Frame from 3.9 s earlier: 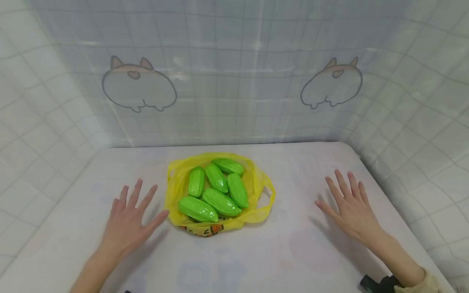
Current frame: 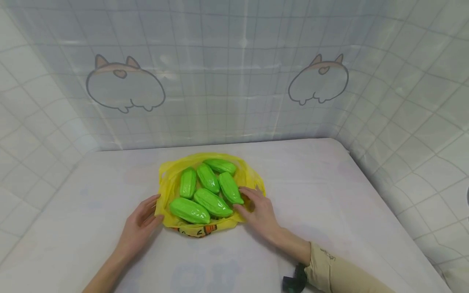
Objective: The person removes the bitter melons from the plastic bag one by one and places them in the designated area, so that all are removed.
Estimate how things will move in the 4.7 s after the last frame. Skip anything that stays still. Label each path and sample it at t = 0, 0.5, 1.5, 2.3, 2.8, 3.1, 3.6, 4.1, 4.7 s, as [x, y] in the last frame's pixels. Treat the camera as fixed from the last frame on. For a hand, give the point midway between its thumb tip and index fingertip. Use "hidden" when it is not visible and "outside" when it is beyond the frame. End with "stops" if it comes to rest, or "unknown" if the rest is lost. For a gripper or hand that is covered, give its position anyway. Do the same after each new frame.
green bitter melon: [230, 188] [231, 187] [235, 187] [240, 187] [246, 187] [251, 186] [255, 185] [262, 184] [273, 180]
right hand: [229, 200] [233, 198] [241, 194] [249, 192] [257, 189] [262, 187] [267, 186] [274, 184] [286, 180]

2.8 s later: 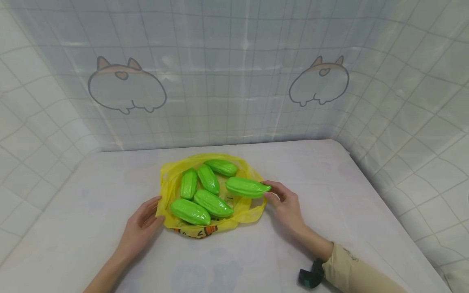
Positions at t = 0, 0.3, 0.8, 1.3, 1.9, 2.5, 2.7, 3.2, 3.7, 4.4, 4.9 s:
green bitter melon: [247, 188] [251, 187] [256, 186] [262, 185] [274, 181] [283, 178] stops
right hand: [258, 190] [262, 188] [267, 187] [275, 185] [287, 181] [296, 178] [298, 177] [299, 175] [297, 176] stops

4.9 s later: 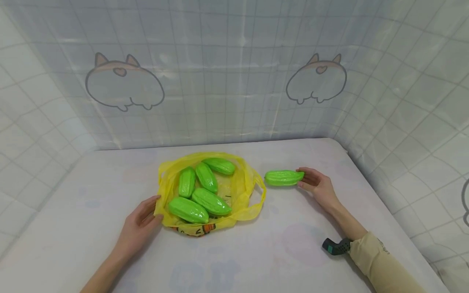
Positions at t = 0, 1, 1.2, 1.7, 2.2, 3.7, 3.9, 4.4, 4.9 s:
right hand: [293, 177] [293, 177] [294, 177] [293, 178] [294, 177] [303, 171] [304, 171] [289, 179] [271, 188]

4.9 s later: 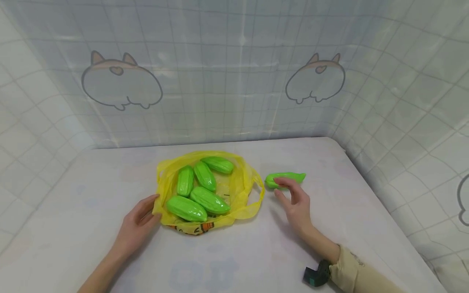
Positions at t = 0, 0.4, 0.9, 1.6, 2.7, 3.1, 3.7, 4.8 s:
green bitter melon: [210, 200] [210, 200] [210, 200] [210, 200] [211, 200] [212, 199] [214, 199] [219, 199]
right hand: [270, 187] [253, 195] [237, 202] [218, 207] [217, 204] [218, 203] [221, 202] [227, 200]

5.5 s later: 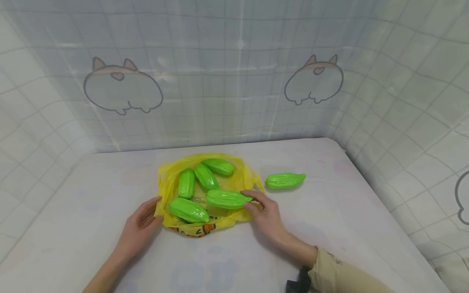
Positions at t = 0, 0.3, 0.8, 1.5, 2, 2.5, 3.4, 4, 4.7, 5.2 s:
green bitter melon: [228, 199] [230, 200] [239, 200] [253, 199] [261, 199] [269, 198] [285, 194] stops
right hand: [237, 201] [239, 201] [249, 201] [262, 200] [270, 199] [279, 198] [295, 195] stops

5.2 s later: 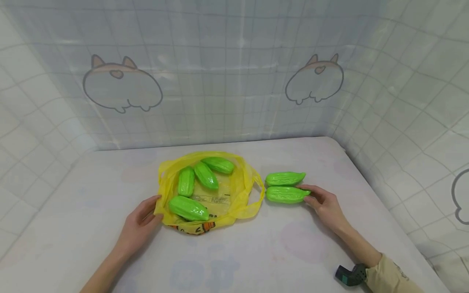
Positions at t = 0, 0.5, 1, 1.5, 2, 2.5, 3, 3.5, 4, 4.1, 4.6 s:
right hand: [296, 193] [296, 193] [297, 193] [297, 192] [297, 192] [298, 192] [307, 187] [289, 195] [266, 204] [262, 205] [237, 212]

